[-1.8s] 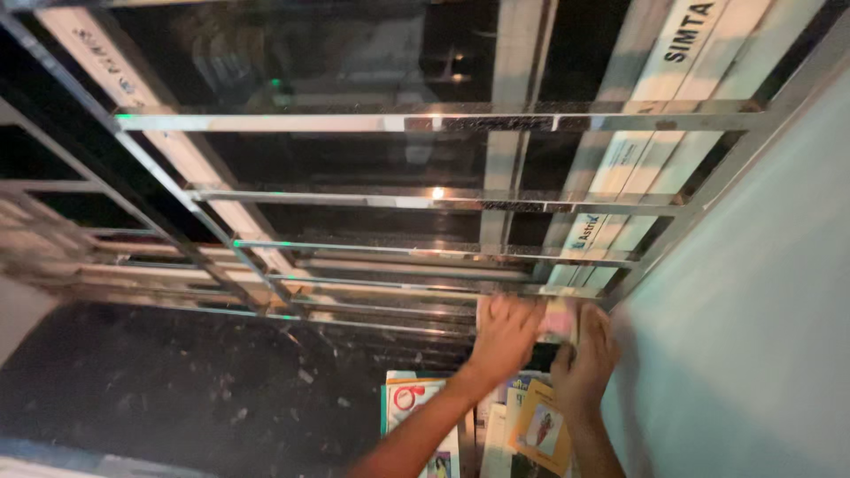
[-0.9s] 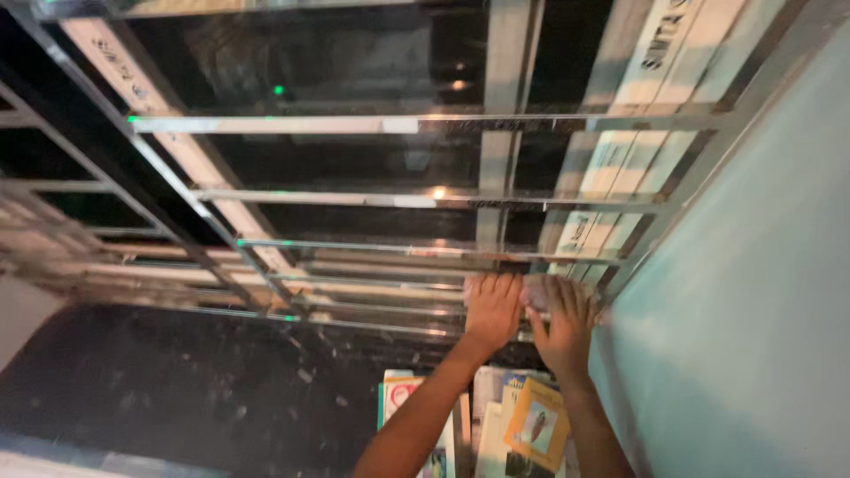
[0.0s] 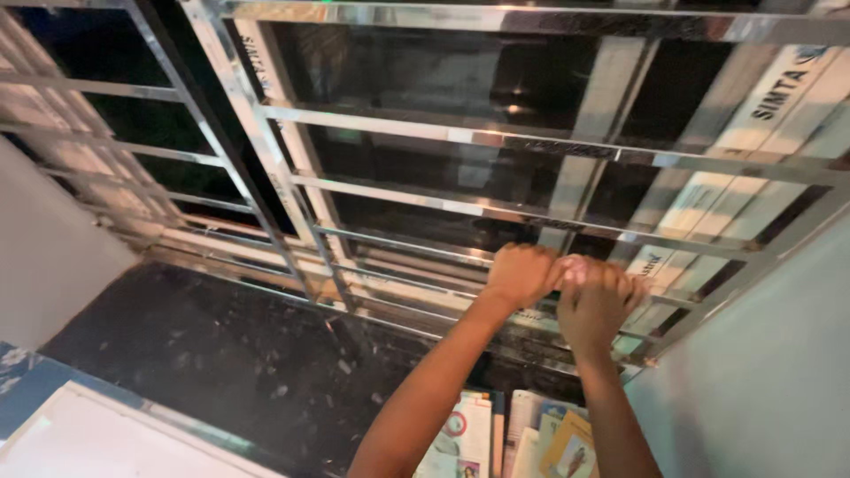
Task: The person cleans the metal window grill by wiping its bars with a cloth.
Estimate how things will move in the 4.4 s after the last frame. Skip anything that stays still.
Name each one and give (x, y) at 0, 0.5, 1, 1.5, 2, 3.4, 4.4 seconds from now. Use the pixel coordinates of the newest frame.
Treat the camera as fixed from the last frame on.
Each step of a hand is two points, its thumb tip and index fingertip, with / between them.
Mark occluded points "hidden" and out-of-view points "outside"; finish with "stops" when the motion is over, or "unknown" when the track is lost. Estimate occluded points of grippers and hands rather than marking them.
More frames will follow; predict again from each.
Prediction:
pink and yellow cloth: (571, 271) (452, 244) (428, 234) (430, 210) (443, 187) (516, 383) (421, 458)
left hand: (565, 266)/(547, 267) (441, 245)/(436, 238) (424, 229)/(411, 237) (411, 223)/(408, 190) (434, 177)/(424, 185) (512, 372)/(519, 368) outside/(405, 476)
right hand: (570, 276)/(584, 261) (450, 258)/(462, 228) (424, 237)/(433, 236) (435, 227)/(444, 199) (441, 187)/(453, 191) (494, 403)/(500, 373) outside/(447, 464)

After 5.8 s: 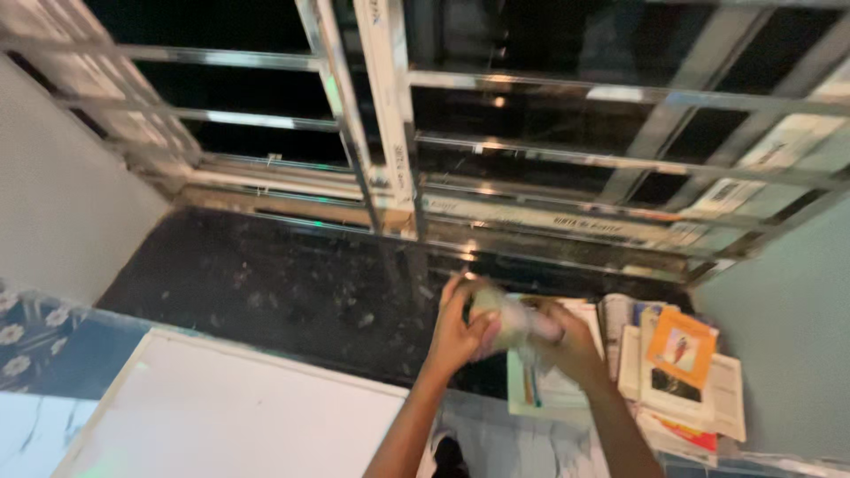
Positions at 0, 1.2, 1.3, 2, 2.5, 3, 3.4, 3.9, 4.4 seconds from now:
pink and yellow cloth: (509, 321) (480, 184) (483, 189) (522, 198) (562, 202) (665, 227) (663, 254) (630, 214) (627, 225)
left hand: (489, 313)/(479, 281) (475, 181)/(468, 165) (483, 188)/(479, 181) (522, 192)/(514, 183) (551, 201)/(540, 183) (666, 223)/(664, 213) (639, 240)/(662, 223) (608, 224)/(622, 199) (632, 215)/(603, 218)
right hand: (526, 337)/(528, 316) (476, 199)/(482, 171) (477, 189)/(486, 172) (527, 194)/(535, 198) (581, 205)/(583, 200) (670, 245)/(655, 245) (689, 241)/(693, 223) (625, 226)/(645, 195) (641, 231)/(660, 202)

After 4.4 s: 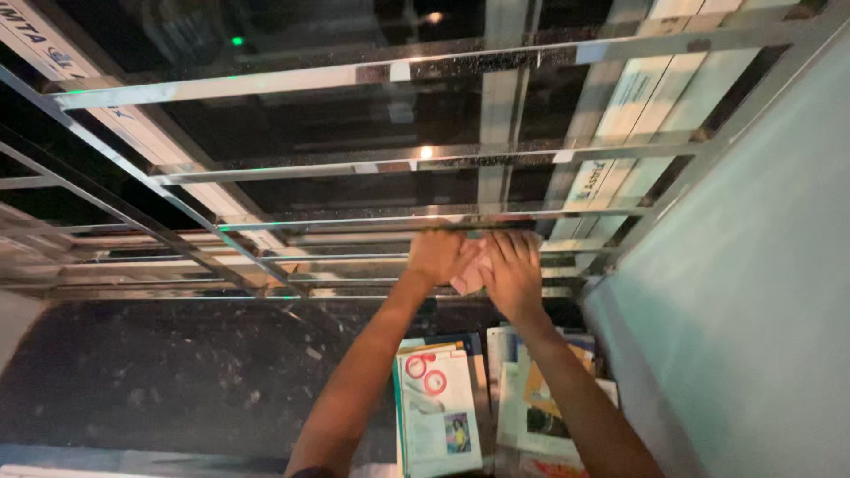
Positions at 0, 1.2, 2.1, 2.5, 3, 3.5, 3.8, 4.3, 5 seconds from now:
pink and yellow cloth: (471, 264) (530, 251) (558, 251) (528, 281) (526, 283) (534, 268) (535, 278) (531, 285) (458, 274)
left hand: (480, 250)/(458, 255) (519, 260)/(530, 240) (548, 257)/(556, 236) (521, 287)/(531, 271) (505, 291)/(521, 267) (509, 279)/(524, 264) (532, 294)/(535, 259) (520, 301)/(529, 271) (447, 290)/(454, 265)
right hand: (479, 271)/(487, 239) (545, 259)/(548, 241) (565, 263)/(567, 234) (547, 291)/(539, 268) (549, 292)/(536, 265) (552, 272)/(547, 250) (548, 286)/(545, 259) (543, 300)/(548, 263) (464, 290)/(473, 258)

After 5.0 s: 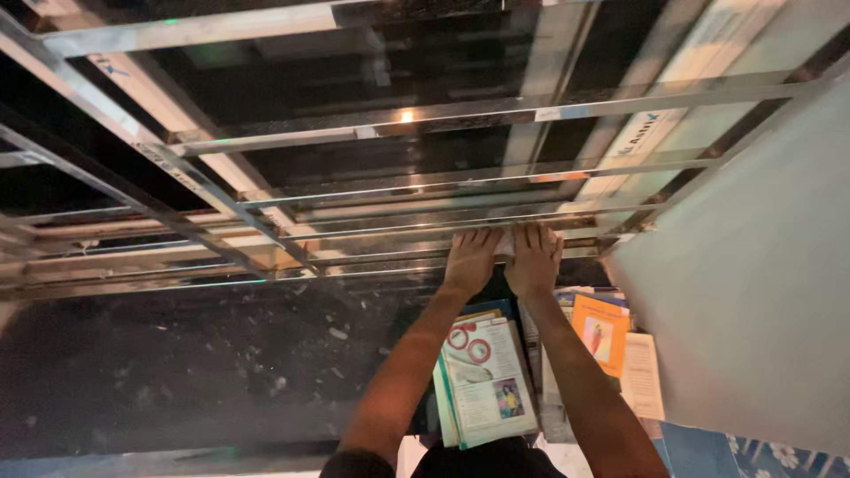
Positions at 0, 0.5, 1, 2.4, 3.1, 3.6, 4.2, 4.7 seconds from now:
pink and yellow cloth: (505, 244) (462, 252) (419, 257) (409, 253) (421, 267) (461, 263) (500, 254) (541, 243)
left hand: (495, 261)/(502, 234) (450, 267)/(454, 241) (405, 270)/(408, 245) (401, 270)/(401, 238) (417, 284)/(410, 253) (455, 276)/(452, 247) (493, 272)/(488, 240) (532, 263)/(526, 233)
right hand: (509, 260)/(518, 227) (467, 268)/(472, 236) (431, 269)/(425, 243) (417, 270)/(419, 236) (438, 280)/(428, 250) (481, 276)/(468, 246) (518, 263)/(505, 238) (555, 256)/(548, 235)

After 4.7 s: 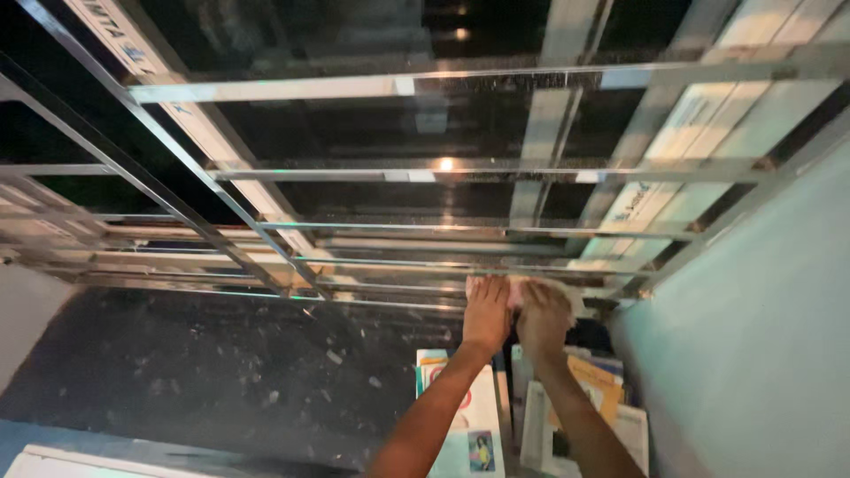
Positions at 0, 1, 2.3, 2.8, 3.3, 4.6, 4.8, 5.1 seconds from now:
pink and yellow cloth: (518, 292) (554, 297) (739, 96) (703, 75) (710, 204) (599, 229) (608, 226) (600, 167)
left hand: (507, 310)/(505, 280) (540, 308)/(533, 290) (669, 138)/(721, 75) (658, 108)/(681, 59) (653, 227)/(696, 187) (562, 251)/(579, 215) (576, 241)/(598, 205) (557, 169)/(589, 143)
right hand: (529, 306)/(525, 285) (567, 313)/(560, 286) (730, 149)/(766, 89) (696, 109)/(726, 51) (705, 214)/(726, 188) (605, 259)/(614, 218) (628, 254)/(631, 212) (621, 198)/(624, 147)

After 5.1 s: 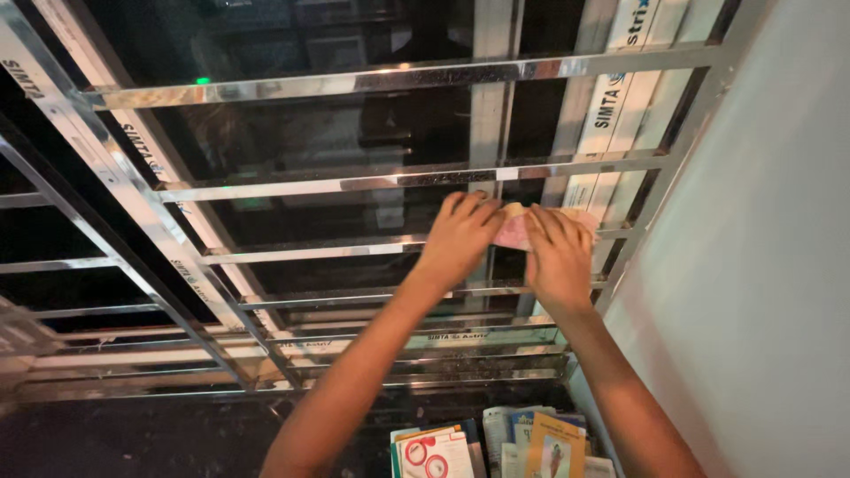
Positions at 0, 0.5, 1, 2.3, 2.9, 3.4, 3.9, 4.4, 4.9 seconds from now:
pink and yellow cloth: (517, 227) (522, 236) (516, 231) (364, 239) (297, 247) (283, 235) (219, 271) (286, 346) (298, 370)
left hand: (484, 232)/(504, 209) (523, 224)/(503, 230) (514, 245)/(499, 236) (356, 233)/(346, 244) (293, 259)/(276, 233) (270, 248)/(262, 233) (209, 276)/(207, 254) (281, 340)/(300, 336) (291, 371)/(294, 364)
right hand: (538, 251)/(531, 211) (528, 220)/(532, 228) (519, 237)/(521, 228) (355, 247)/(358, 228) (298, 260)/(296, 230) (296, 250)/(287, 225) (231, 286)/(221, 262) (286, 363)/(274, 353) (305, 393)/(292, 375)

